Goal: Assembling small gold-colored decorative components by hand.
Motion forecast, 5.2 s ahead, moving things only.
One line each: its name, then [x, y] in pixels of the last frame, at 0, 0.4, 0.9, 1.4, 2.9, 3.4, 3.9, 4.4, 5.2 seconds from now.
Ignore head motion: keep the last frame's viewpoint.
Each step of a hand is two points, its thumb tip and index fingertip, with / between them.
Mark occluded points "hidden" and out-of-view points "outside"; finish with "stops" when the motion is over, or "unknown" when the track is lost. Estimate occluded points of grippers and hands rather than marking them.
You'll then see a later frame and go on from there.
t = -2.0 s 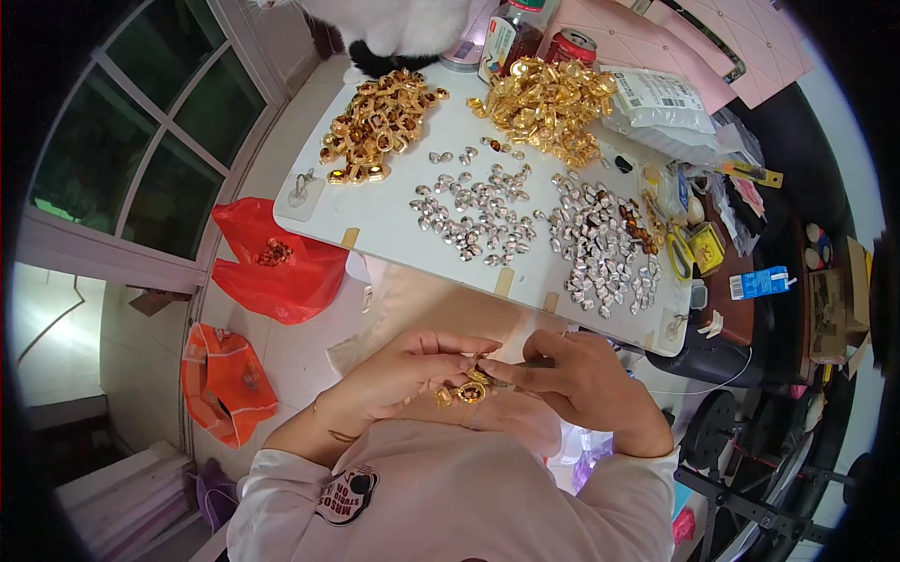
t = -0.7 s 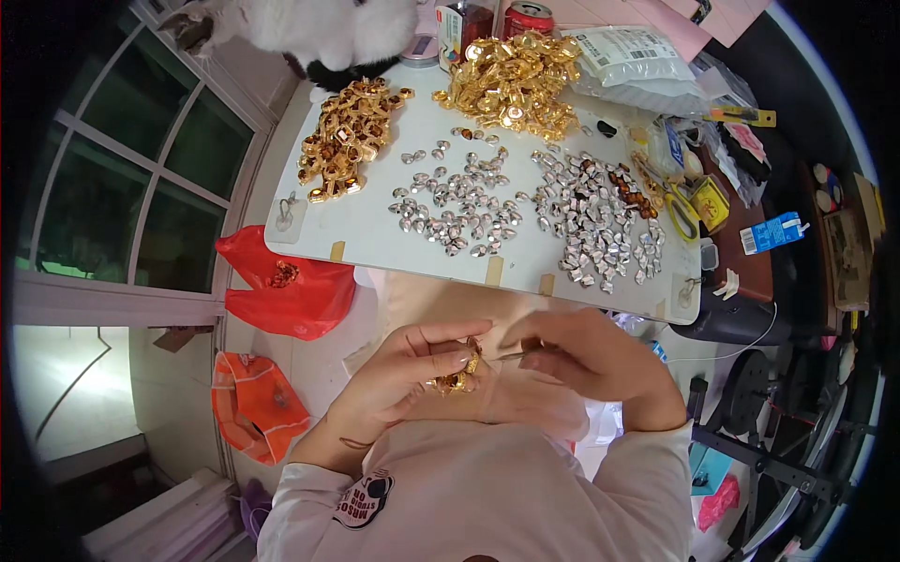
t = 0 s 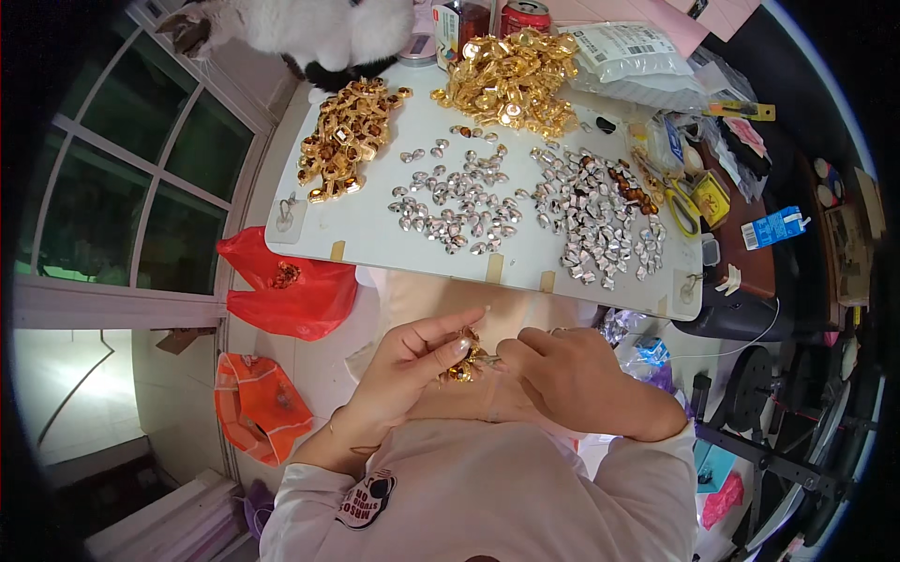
gold ornament with oval settings: [463, 362] [466, 363] [462, 363] [470, 371] [464, 396] [469, 401] [472, 391] stops
flat metal hand tool: [492, 361] [492, 364] [503, 359] [503, 366] [492, 398] [496, 405] [494, 394] [508, 384] [509, 371]
left hand: [464, 341]/[478, 312] [469, 347]/[483, 310] [462, 339]/[477, 300] [455, 336]/[476, 322] [478, 416]/[471, 316] [479, 420]/[480, 315] [484, 412]/[480, 308] [461, 364]/[486, 333] [458, 362]/[486, 340]
right hand: [525, 372]/[518, 359] [527, 373]/[514, 357] [521, 367]/[516, 353] [527, 370]/[482, 343] [509, 406]/[474, 388] [512, 413]/[486, 382] [514, 400]/[487, 377] [535, 386]/[484, 369] [533, 377]/[488, 367]

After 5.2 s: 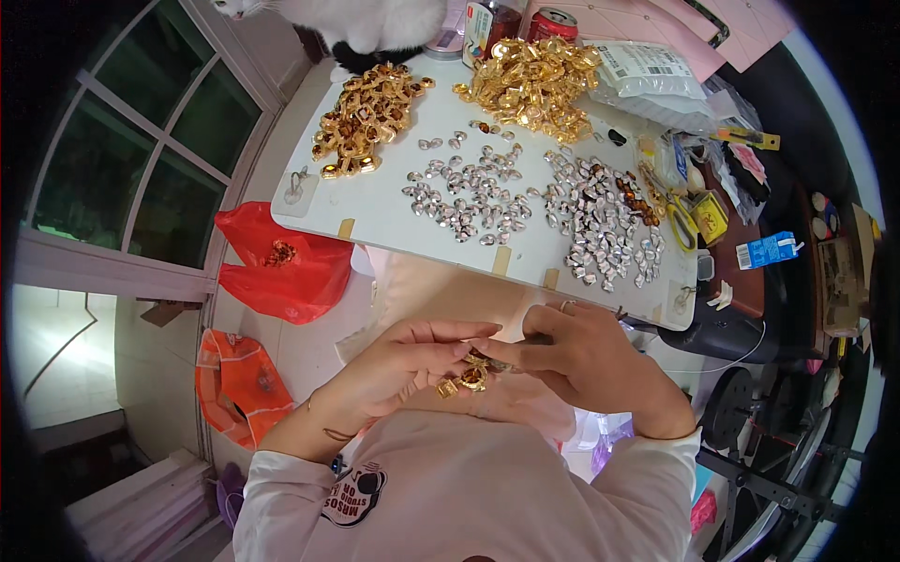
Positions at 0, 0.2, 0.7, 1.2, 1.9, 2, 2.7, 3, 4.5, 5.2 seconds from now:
gold ornament with oval settings: [468, 375] [469, 374] [464, 378] [460, 359] [466, 338] [465, 337] [467, 345] [471, 334] [470, 326] [459, 341]
flat metal hand tool: [512, 361] [511, 358] [512, 367] [527, 347] [494, 340] [492, 340] [492, 346] [491, 332] [483, 328] [491, 366]
left hand: [461, 349]/[489, 330] [458, 349]/[486, 329] [472, 359]/[498, 333] [459, 349]/[488, 314] [457, 350]/[470, 294] [461, 349]/[470, 290] [454, 334]/[473, 290] [461, 336]/[470, 285] [456, 337]/[454, 273] [454, 326]/[463, 282]
right hand: [533, 369]/[492, 354] [536, 369]/[488, 347] [541, 380]/[495, 356] [537, 359]/[520, 337] [499, 343]/[501, 369] [500, 342]/[500, 367] [491, 350]/[499, 356] [495, 338]/[495, 347] [489, 335]/[498, 342] [471, 378]/[467, 354]

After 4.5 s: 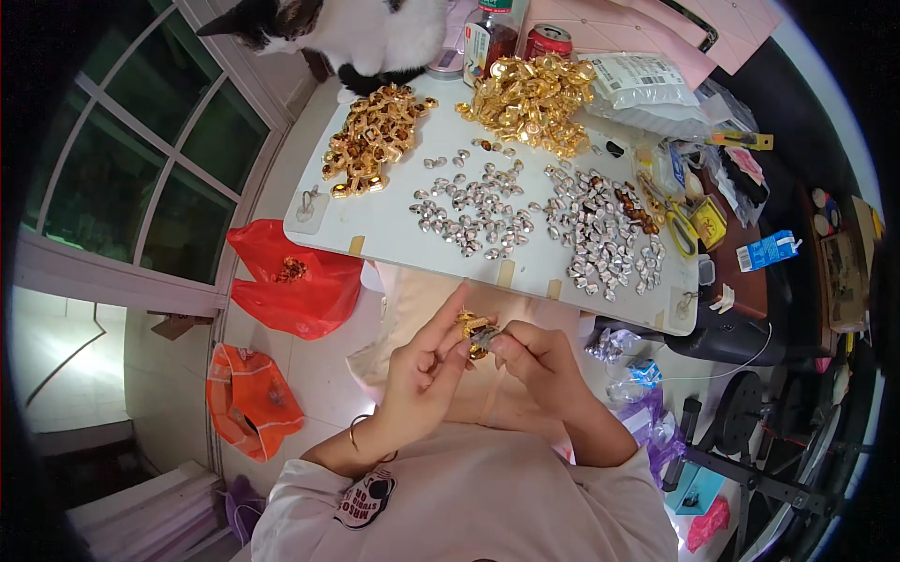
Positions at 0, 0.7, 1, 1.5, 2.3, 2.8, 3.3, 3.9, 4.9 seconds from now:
gold ornament with oval settings: [475, 336] [465, 351] [468, 357] [459, 366] [439, 345] [432, 335] [428, 337] [438, 376] [445, 389]
flat metal hand tool: [488, 339] [497, 375] [514, 360] [526, 313] hidden hidden hidden [488, 347] [483, 385]
amber oval gemstone: [487, 145] [487, 145] [487, 145] [487, 145] [487, 145] [472, 150] [464, 153] [433, 358] hidden
left hand: [463, 347]/[459, 286] [461, 337]/[468, 294] [465, 355]/[474, 307] [459, 363]/[469, 323] [437, 341]/[446, 305] [428, 331]/[438, 295] [418, 326]/[429, 290] [435, 363]/[458, 331] [454, 368]/[467, 342]
right hand: [494, 344]/[503, 351] [478, 387]/[474, 364] [514, 370]/[514, 361] [527, 332]/[526, 297] [517, 163]/[501, 144] [499, 163]/[484, 148] [507, 179]/[481, 159] [518, 358]/[454, 350] [505, 386]/[452, 372]

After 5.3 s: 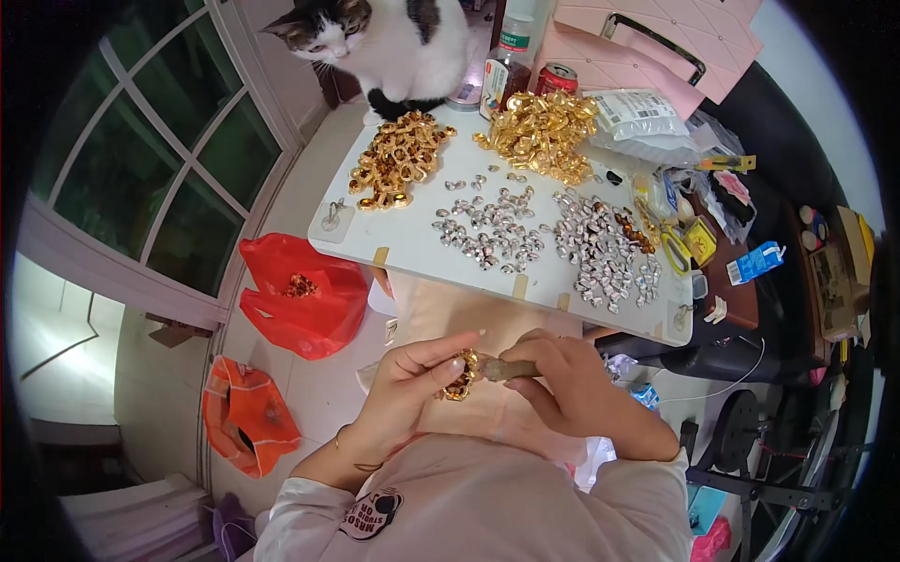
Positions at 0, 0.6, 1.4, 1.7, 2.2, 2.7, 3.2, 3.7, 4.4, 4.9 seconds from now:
gold ornament with oval settings: [461, 377] [461, 370] [466, 378] [470, 374] [472, 369] [472, 364] [475, 364] [477, 364] [478, 357] [479, 364]
flat metal hand tool: [512, 370] [504, 373] [488, 373] [489, 366] [509, 373] [493, 357] [496, 360] [494, 363] [496, 364] [503, 353]
left hand: [460, 363]/[478, 335] [456, 360]/[468, 329] [462, 359]/[479, 331] [467, 359]/[480, 331] [471, 360]/[477, 330] [473, 354]/[478, 324] [466, 348]/[477, 319] [470, 354]/[477, 319] [465, 369]/[468, 324] [465, 356]/[465, 314]
right hand: [514, 384]/[512, 359] [496, 383]/[501, 363] [490, 380]/[496, 375] [493, 372]/[497, 374] [509, 358]/[510, 385] [500, 355]/[499, 377] [500, 369]/[507, 366] [493, 370]/[506, 363] [503, 371]/[507, 380] [508, 356]/[509, 374]

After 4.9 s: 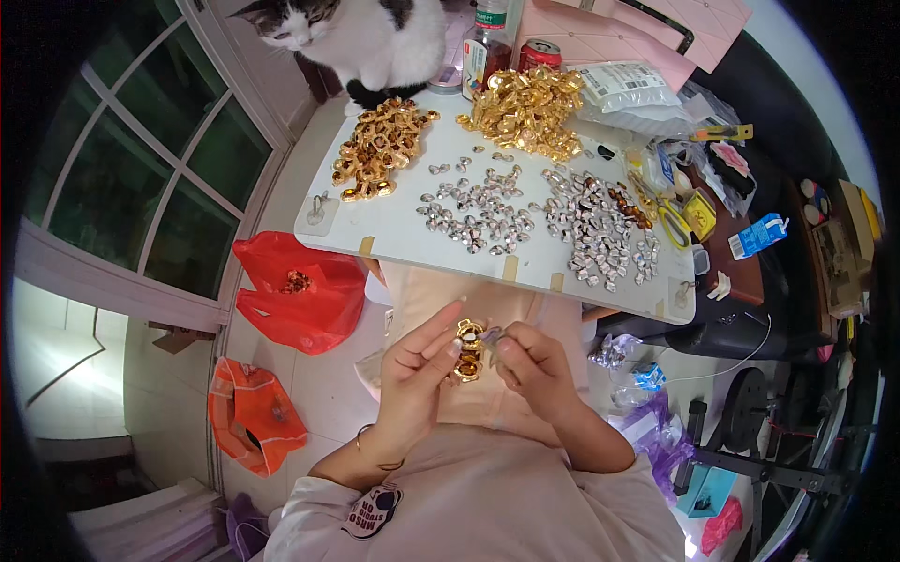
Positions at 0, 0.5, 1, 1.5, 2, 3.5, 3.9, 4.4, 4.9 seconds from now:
gold ornament with oval settings: [468, 351] [462, 376] [461, 367] [458, 364] [459, 364] [460, 376] [461, 376] [462, 375] [469, 374]
flat metal hand tool: [494, 339] [509, 352] [506, 368] [500, 369] [500, 371] [491, 365] stops
left hand: [453, 343]/[452, 300] [449, 356]/[466, 316] [451, 354]/[461, 313] [454, 362]/[456, 324] [456, 364]/[458, 326] [448, 343]/[467, 325] [450, 352]/[465, 326] [456, 364]/[468, 333] [462, 375]/[467, 332]
right hand: [499, 341]/[501, 360] [513, 352]/[512, 372] [506, 373]/[507, 366] [520, 364]/[497, 341] [516, 370]/[496, 341] [492, 377]/[510, 375] [481, 376]/[504, 374] [500, 375]/[506, 389] [499, 369]/[509, 396]

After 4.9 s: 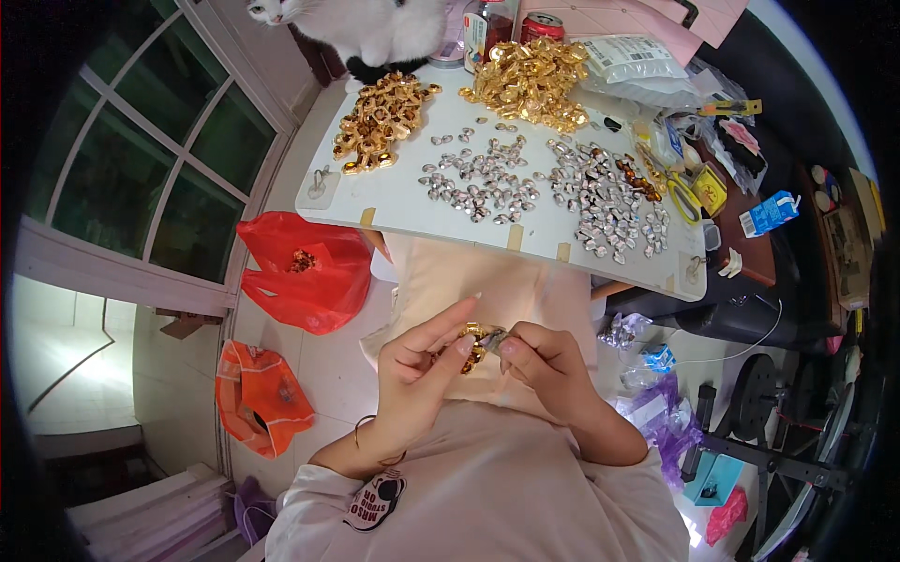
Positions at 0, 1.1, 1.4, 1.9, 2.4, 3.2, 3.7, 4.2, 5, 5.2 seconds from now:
gold ornament with oval settings: [472, 346] [468, 346] [470, 346] [473, 342] [475, 338] [487, 350] [484, 362] [488, 353] [486, 341] [489, 345]
flat metal hand tool: [495, 341] [506, 340] [501, 345] [522, 343] [516, 341] [520, 332] [525, 310] [526, 283] [512, 348] [511, 349]
left hand: [465, 346]/[470, 302] [464, 344]/[465, 294] [460, 342]/[462, 295] [464, 333]/[472, 291] [463, 337]/[471, 290] [468, 359]/[480, 318] [481, 351]/[469, 284] [490, 370]/[481, 290] [479, 352]/[486, 304] [480, 358]/[492, 313]
right hand: [504, 340]/[515, 370] [506, 346]/[513, 357] [497, 350]/[509, 357] [525, 325]/[520, 360] [519, 328]/[518, 362] [507, 357]/[513, 345] [504, 330]/[494, 322] [517, 296]/[505, 298] [518, 354]/[533, 352] [515, 357]/[539, 360]

